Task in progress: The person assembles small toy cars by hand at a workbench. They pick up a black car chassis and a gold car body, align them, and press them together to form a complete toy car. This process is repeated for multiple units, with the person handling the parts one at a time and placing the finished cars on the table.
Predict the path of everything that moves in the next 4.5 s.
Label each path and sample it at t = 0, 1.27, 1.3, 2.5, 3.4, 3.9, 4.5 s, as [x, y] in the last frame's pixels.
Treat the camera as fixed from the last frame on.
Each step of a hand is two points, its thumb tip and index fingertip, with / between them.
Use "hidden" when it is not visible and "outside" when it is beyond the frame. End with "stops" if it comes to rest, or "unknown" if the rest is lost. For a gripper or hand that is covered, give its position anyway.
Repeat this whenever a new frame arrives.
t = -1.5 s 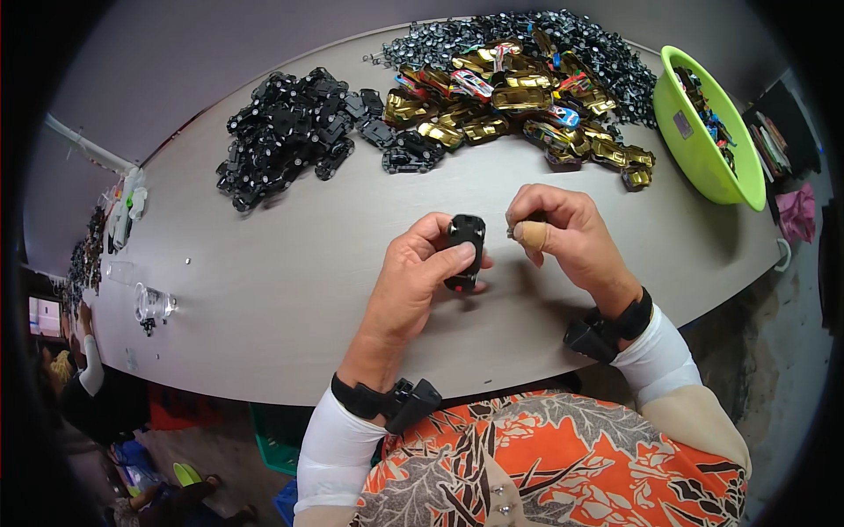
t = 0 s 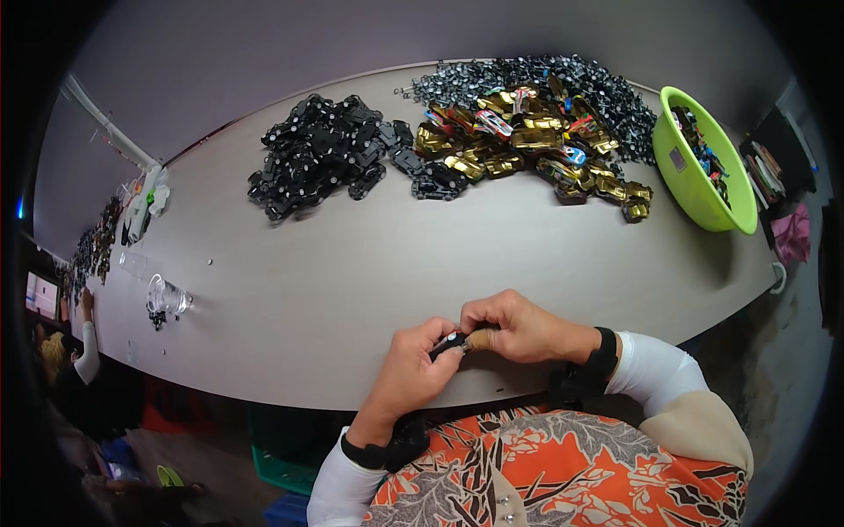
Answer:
green and gold car body: [464, 166] [462, 161] [460, 163] [507, 252] [506, 244] [514, 237] [517, 212]
black car chassis: [443, 177] [494, 244] [496, 243] [424, 222] [415, 227] [412, 222] [471, 216]
black car chassis: [434, 190] [474, 284] [476, 285] [446, 252] stops
small metal hand tool: [477, 332] hidden hidden [536, 221] hidden hidden [536, 210]
left hand: [456, 349]/[458, 340] [478, 247]/[475, 229] [484, 250]/[479, 235] [433, 234]/[410, 236] [412, 232]/[402, 220] [405, 230]/[401, 215] [469, 219]/[474, 187]
right hand: [466, 344]/[469, 339] [483, 179]/[475, 166] [478, 177]/[466, 165] [528, 227]/[528, 211] [521, 250]/[516, 234] [531, 244]/[531, 234] [522, 222]/[520, 196]

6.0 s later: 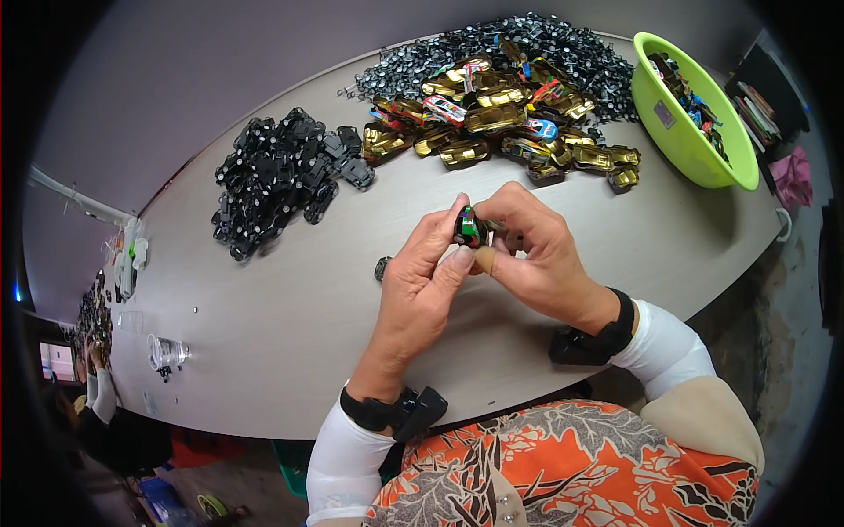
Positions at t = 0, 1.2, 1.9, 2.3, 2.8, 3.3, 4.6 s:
green and gold car body: [471, 227] [470, 233] [462, 239] [476, 241] [479, 243] [476, 241] [478, 260]
black car chassis: [460, 229] [459, 232] [454, 240] [467, 242] [471, 242] [468, 242] [459, 271]
small metal hand tool: [494, 231] [495, 236] [470, 219] [476, 213] [479, 211] [479, 214] [504, 255]
left hand: [465, 250]/[465, 201] [454, 241]/[458, 208] [462, 252]/[458, 221] [481, 263]/[463, 217] [474, 263]/[468, 220] [468, 258]/[474, 224] [477, 277]/[476, 261]
right hand: [480, 249]/[474, 224] [478, 257]/[469, 228] [479, 259]/[470, 239] [488, 256]/[485, 240] [488, 253]/[482, 235] [489, 248]/[481, 235] [497, 271]/[498, 271]

